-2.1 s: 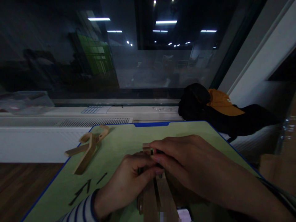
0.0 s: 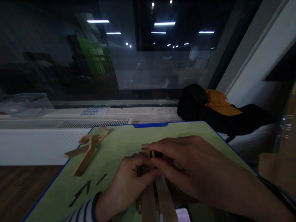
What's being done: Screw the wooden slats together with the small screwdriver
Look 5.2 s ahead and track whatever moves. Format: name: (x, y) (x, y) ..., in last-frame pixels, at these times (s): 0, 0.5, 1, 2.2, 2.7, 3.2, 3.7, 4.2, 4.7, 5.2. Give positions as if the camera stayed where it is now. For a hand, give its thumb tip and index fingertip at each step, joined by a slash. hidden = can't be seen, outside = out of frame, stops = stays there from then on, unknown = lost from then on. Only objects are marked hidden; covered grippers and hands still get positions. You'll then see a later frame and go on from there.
left hand: (157, 169)/(159, 174) (160, 168)/(168, 170) (160, 170)/(163, 169) (159, 170)/(165, 170) (158, 169)/(162, 169) (161, 168)/(170, 171) (157, 169)/(162, 170) (160, 169)/(169, 169) (159, 169)/(164, 169) (156, 170)/(159, 170)
right hand: (156, 163)/(145, 154) (160, 162)/(158, 164) (158, 161)/(161, 166) (160, 161)/(159, 164) (160, 162)/(145, 153) (160, 163)/(159, 166) (155, 162)/(148, 155) (160, 159)/(153, 158) (161, 160)/(161, 163) (162, 162)/(147, 154)

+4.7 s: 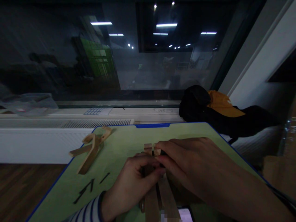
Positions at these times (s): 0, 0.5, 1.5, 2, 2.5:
small black stubby screwdriver: (163, 154) (161, 155) (162, 155) (159, 160) (165, 159)
left hand: (161, 169)/(167, 170) (159, 170)/(162, 171) (162, 172)/(164, 172) (164, 174)/(166, 166) (157, 174)/(156, 188)
right hand: (164, 160)/(164, 163) (165, 162)/(150, 154) (160, 162)/(161, 163) (165, 170)/(145, 151) (161, 173)/(153, 159)

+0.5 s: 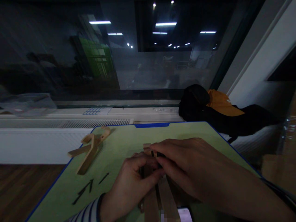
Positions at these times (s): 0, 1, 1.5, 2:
left hand: (158, 170)/(161, 170) (161, 171)/(164, 172) (163, 173)/(165, 166) (156, 174)/(155, 188)
right hand: (164, 162)/(150, 154) (159, 162)/(160, 163) (165, 170)/(144, 151) (160, 173)/(153, 159)

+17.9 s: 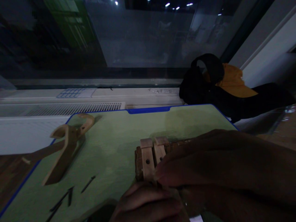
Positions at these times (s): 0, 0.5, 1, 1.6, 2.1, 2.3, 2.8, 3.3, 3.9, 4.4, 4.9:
small black stubby screwdriver: hidden (179, 189) (178, 180) (180, 188) (175, 190) (176, 200) (179, 189) (179, 190) (178, 190) (175, 186) (173, 183)

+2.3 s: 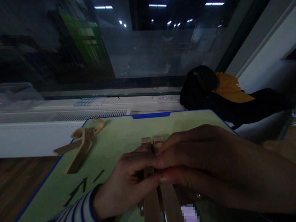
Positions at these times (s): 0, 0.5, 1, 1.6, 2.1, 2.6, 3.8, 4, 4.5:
small black stubby screwdriver: (160, 170) (164, 166) (164, 165) (163, 165) (162, 165) (162, 164) (165, 163) (161, 165) (161, 166)
left hand: (167, 174)/(169, 174) (169, 173)/(169, 167) (169, 187)/(170, 188) (168, 172)/(168, 170) (166, 176)/(168, 182) (167, 173)/(169, 165) (169, 173)/(173, 168) (169, 171)/(172, 165) (168, 172)/(173, 168)
right hand: (170, 179)/(152, 172) (168, 174)/(153, 168) (174, 185)/(156, 174) (173, 174)/(154, 162) unknown

